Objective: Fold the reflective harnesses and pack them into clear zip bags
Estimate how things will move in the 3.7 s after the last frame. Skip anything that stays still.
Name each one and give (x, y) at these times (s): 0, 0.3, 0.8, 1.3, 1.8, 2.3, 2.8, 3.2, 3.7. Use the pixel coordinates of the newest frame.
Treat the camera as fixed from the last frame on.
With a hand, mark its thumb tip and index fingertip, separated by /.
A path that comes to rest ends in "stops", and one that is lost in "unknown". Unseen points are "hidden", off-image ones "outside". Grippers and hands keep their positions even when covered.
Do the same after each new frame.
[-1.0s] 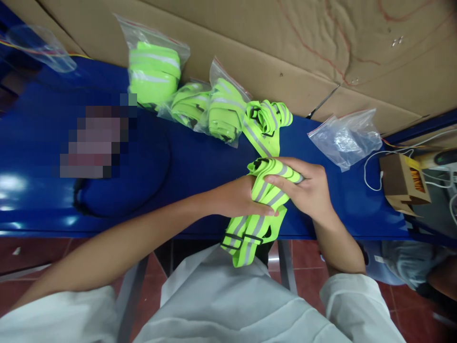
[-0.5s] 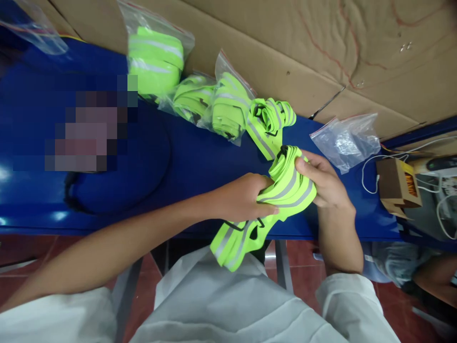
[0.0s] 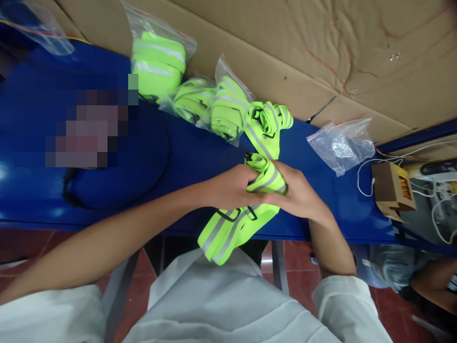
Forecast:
neon yellow reflective harness: (251, 200) (257, 201) (266, 195) (278, 175) (271, 164) (259, 158) (263, 164) (259, 171) (266, 173)
left hand: (276, 199)/(258, 199) (274, 205)/(266, 197) (281, 212)/(277, 201) (281, 190)/(270, 188) (272, 169)/(270, 129) (252, 130)/(244, 111) (237, 143)/(234, 132) (236, 130)/(234, 134) (258, 165)/(257, 154)
right hand: (261, 194)/(256, 163) (256, 187)/(265, 147) (274, 173)/(277, 151) (307, 148)/(293, 148) (279, 167)/(308, 132) (260, 200)/(254, 198) (263, 170)/(275, 135) (261, 169)/(274, 140) (269, 162)/(285, 135)

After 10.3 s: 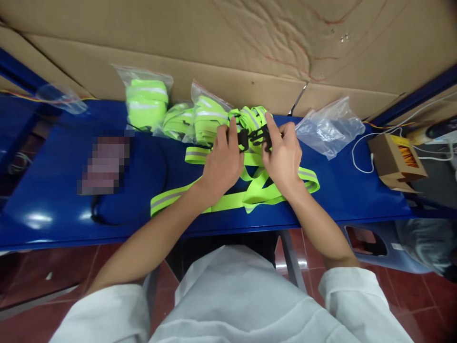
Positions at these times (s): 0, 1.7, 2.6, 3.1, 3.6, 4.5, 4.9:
neon yellow reflective harness: (246, 181) (254, 139) (241, 149) (240, 148) (243, 150) (242, 152) (245, 153)
right hand: (267, 142)/(264, 117) (292, 48)/(281, 71) (255, 70)/(262, 82) (250, 64)/(240, 84) (244, 79)/(241, 72) (248, 111)/(253, 80) (252, 77)/(259, 99)

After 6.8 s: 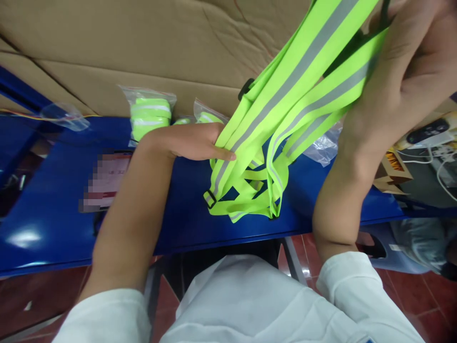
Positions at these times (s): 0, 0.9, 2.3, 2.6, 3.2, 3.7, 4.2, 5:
neon yellow reflective harness: (275, 129) (259, 158) (251, 159) (263, 143) (248, 155) (263, 145) (253, 148) (252, 155)
left hand: (240, 162)/(248, 147) (287, 156)/(284, 132) (277, 151)/(277, 146) (280, 171)/(286, 164) (275, 166)/(273, 163) (280, 168)/(287, 160) (280, 169)/(283, 164) (266, 160)/(268, 149)
right hand: outside/(357, 29) (276, 99)/(282, 101) (251, 128)/(238, 105) (272, 102)/(274, 118) (241, 156)/(228, 112) (265, 115)/(260, 110) (263, 91)/(259, 112) (250, 111)/(253, 125)

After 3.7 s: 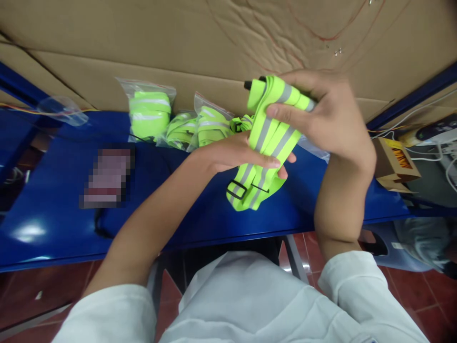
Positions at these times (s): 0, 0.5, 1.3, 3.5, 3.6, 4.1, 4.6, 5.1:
neon yellow reflective harness: (266, 141) (256, 144) (254, 151) (250, 149) (243, 153) (224, 147) (248, 152) (240, 146)
left hand: (284, 166)/(290, 157) (284, 167)/(287, 161) (269, 157)/(272, 145) (226, 101)/(191, 25) (248, 108)/(238, 43) (223, 39)/(205, 33) unknown
right hand: (269, 108)/(263, 103) (267, 81)/(262, 106) (252, 104)/(256, 119) (261, 88)/(256, 84) (252, 100)/(245, 95) (275, 94)/(264, 76) (263, 91)/(257, 76) (248, 112)/(265, 29)

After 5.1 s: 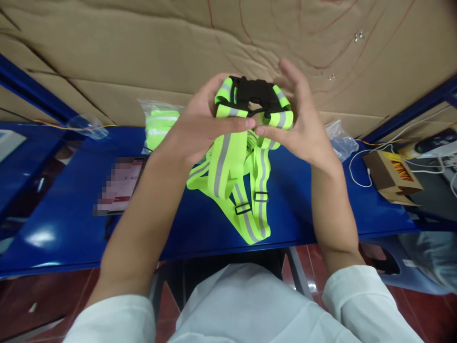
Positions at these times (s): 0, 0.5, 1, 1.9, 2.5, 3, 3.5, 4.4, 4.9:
neon yellow reflective harness: (244, 160) (256, 167) (253, 163) (258, 162) (252, 169) (258, 169) (266, 165) (271, 157) (298, 123)
left hand: (259, 126)/(251, 87) (267, 113)/(261, 131) (267, 119)/(266, 123) (284, 156)/(279, 147) (275, 162)/(273, 150) (285, 161)/(282, 158) (281, 183)/(289, 180) (290, 160)/(291, 156) (281, 145)/(279, 116)
right hand: (252, 132)/(266, 67) (261, 107)/(265, 127) (264, 104)/(256, 108) (276, 99)/(284, 125) (266, 114)/(266, 121) (257, 141)/(248, 119) (271, 118)/(268, 133) (268, 115)/(273, 116) (319, 73)/(316, 84)

